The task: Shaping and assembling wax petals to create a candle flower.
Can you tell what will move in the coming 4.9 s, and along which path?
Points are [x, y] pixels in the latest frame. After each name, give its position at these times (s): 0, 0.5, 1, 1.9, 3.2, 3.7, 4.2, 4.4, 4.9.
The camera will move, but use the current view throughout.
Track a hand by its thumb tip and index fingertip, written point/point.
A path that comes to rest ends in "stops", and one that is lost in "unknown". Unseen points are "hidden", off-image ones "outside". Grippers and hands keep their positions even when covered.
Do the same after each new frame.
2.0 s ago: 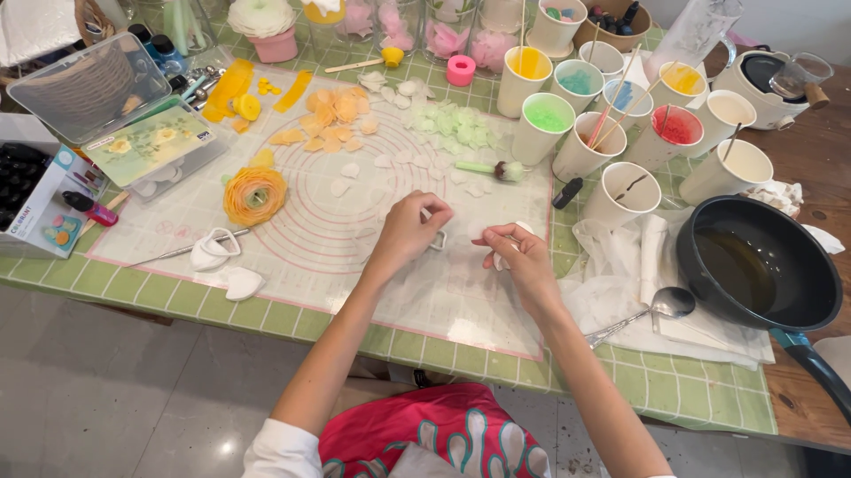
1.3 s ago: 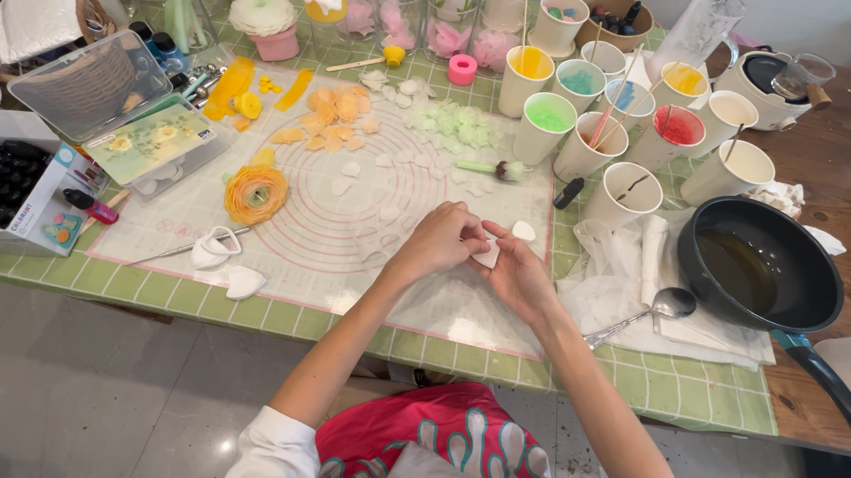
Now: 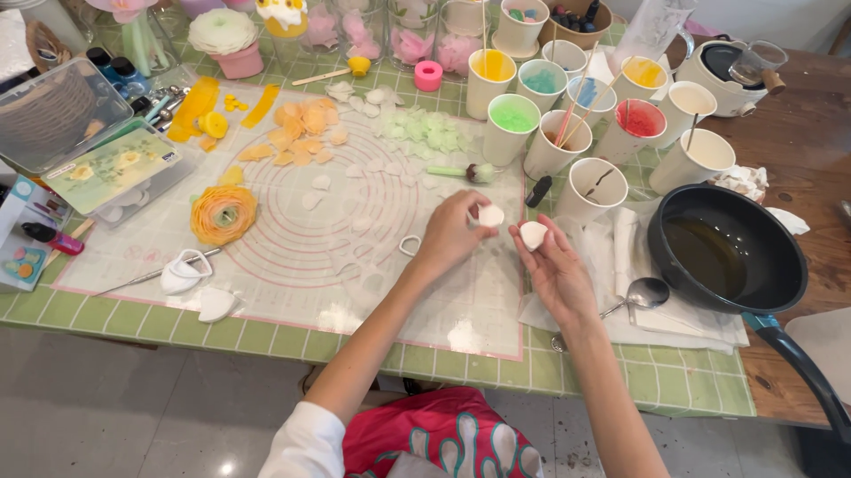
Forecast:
white silicone petal mold half (hollow): [533, 235] [500, 234] [497, 238] [498, 233] [468, 238] [462, 221] [488, 219] [492, 221] [490, 227]
white silicone petal mold half (domed): [491, 215] [497, 225] [501, 230] [500, 222] [470, 232] [456, 215] [446, 208] [452, 233] [449, 227]
thin white wax petal: [533, 232] hidden hidden hidden hidden hidden [486, 215] [491, 216] [484, 223]
left hand: [494, 240]/[488, 215] [504, 247]/[492, 216] [495, 251]/[491, 222] [496, 239]/[492, 218] [468, 235]/[462, 232] [444, 210]/[446, 193] [437, 196]/[441, 198] [454, 222]/[447, 221] [485, 246]/[476, 234]
right hand: [553, 232]/[536, 216] [520, 230]/[498, 216] [508, 233]/[499, 214] [500, 238]/[506, 204] [465, 238]/[469, 230] [460, 229]/[460, 195] [495, 224]/[480, 201] [505, 224]/[482, 210] [494, 231]/[482, 222]

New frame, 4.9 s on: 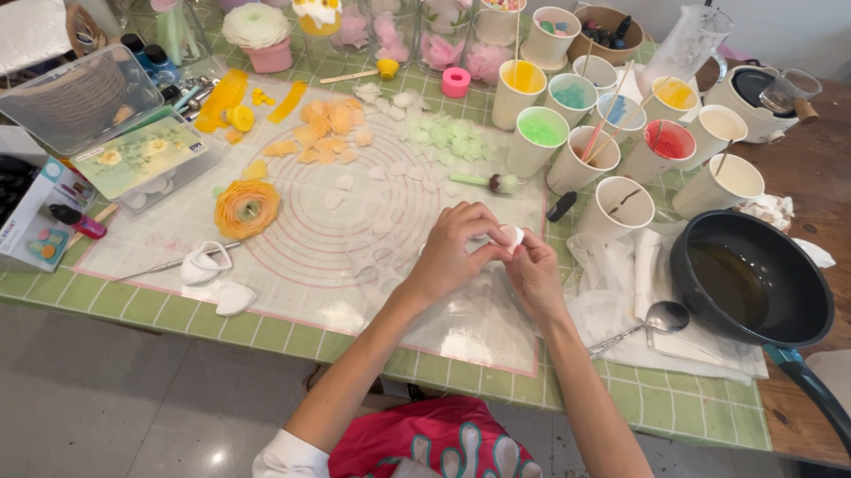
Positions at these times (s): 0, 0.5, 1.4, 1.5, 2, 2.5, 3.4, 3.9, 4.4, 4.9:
white petal-shaped ring cutter: [430, 251] [430, 251] [430, 251] [430, 251] [430, 251] [430, 251] [430, 251] [430, 242] [472, 273] [476, 277]
white silicone petal mold half (hollow): [512, 238] [498, 246] [516, 268] [515, 269] [517, 263] hidden hidden [551, 263] [522, 280] [512, 283]
thin white wax petal: [509, 234] [494, 241] [466, 219] [467, 220] [471, 222] [470, 221] [371, 219] [328, 218] stops
left hand: [510, 257]/[502, 245] [493, 244]/[494, 233] [474, 234]/[469, 215] [477, 236]/[472, 217] [480, 235]/[478, 218] [479, 235]/[477, 219] [324, 210]/[319, 200] [432, 257]/[436, 236] [471, 287]/[478, 257] [473, 287]/[477, 270]
right hand: [516, 242]/[503, 231] [502, 253]/[493, 239] [484, 258]/[485, 242] [484, 254]/[485, 244] [489, 249]/[494, 237] [486, 251]/[489, 244] [530, 225]/[518, 224] [529, 242]/[522, 243] [494, 281]/[491, 260] [487, 291]/[484, 269]

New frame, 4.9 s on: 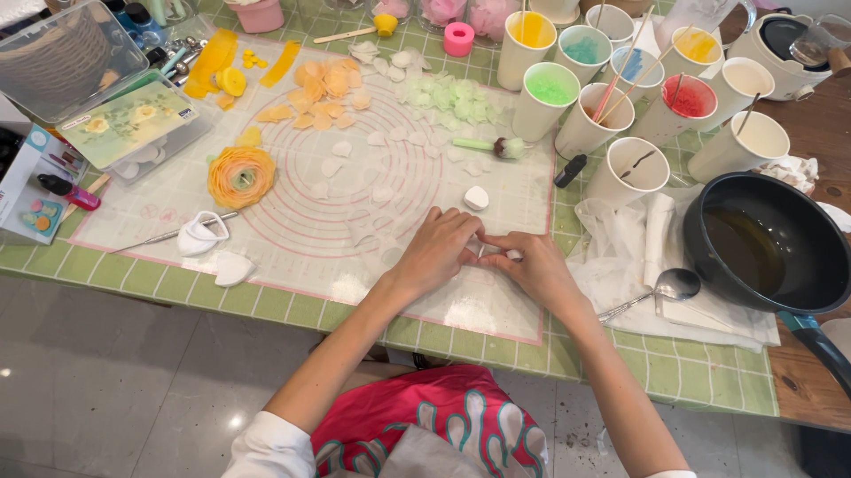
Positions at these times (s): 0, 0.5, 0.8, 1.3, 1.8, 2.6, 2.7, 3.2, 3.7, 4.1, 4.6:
white petal-shaped ring cutter: [476, 247] [477, 248] [479, 245] [477, 248] [476, 245] [480, 253] [479, 252] [485, 252] [458, 225] [481, 239] [476, 244]
thin white wax petal: hidden hidden hidden hidden hidden hidden hidden hidden [458, 227] [481, 242] [485, 248]
left hand: [473, 258]/[477, 240] [472, 255]/[473, 239] [474, 256]/[471, 238] [471, 258]/[471, 242] [482, 262]/[474, 238] [483, 265]/[482, 243] [477, 264]/[485, 242] [475, 262]/[484, 253] [457, 224]/[458, 207] [481, 237]/[483, 226] [476, 248]/[480, 237]
right hand: [487, 261]/[484, 239] [483, 260]/[485, 243] [482, 259]/[484, 242] [481, 262]/[483, 243] [483, 274]/[481, 232] [487, 277]/[483, 236] [486, 275]/[484, 236] [486, 268]/[484, 234] [491, 256]/[490, 223] [490, 247]/[483, 225] [483, 255]/[479, 232]

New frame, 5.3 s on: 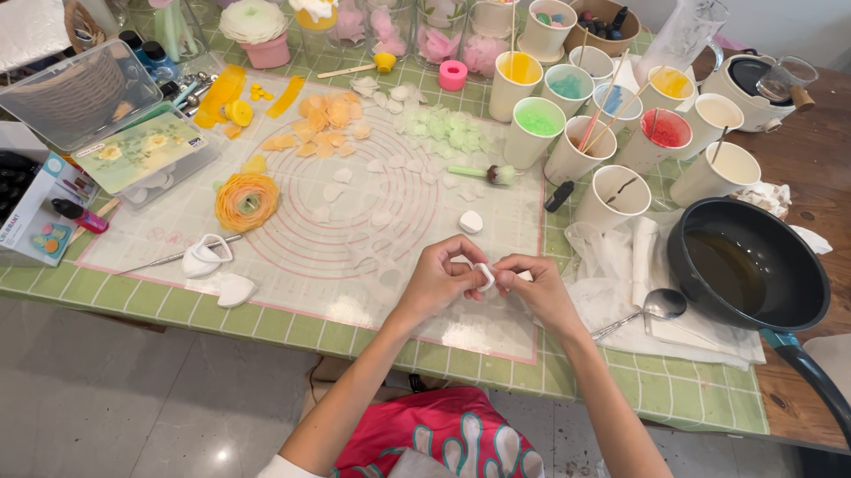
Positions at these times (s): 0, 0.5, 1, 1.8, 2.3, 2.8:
white petal-shaped ring cutter: [483, 276] [490, 262] hidden hidden hidden [507, 259]
white silicone petal mold half (hollow): [524, 276] [561, 268] [541, 273] [507, 253] [494, 256] [492, 280]
thin white wax petal: [488, 275] [535, 239] [529, 238] [493, 245] [492, 251] [491, 275]
left hand: [486, 273]/[480, 266] [487, 260]/[494, 251] [501, 261]/[514, 250] [492, 240]/[489, 237] [493, 252]/[486, 250] [496, 272]/[480, 264]
right hand: [496, 276]/[489, 275] [546, 246]/[534, 253] [538, 249]/[525, 249] [527, 242]/[500, 234] [513, 248]/[485, 237] [504, 271]/[483, 261]

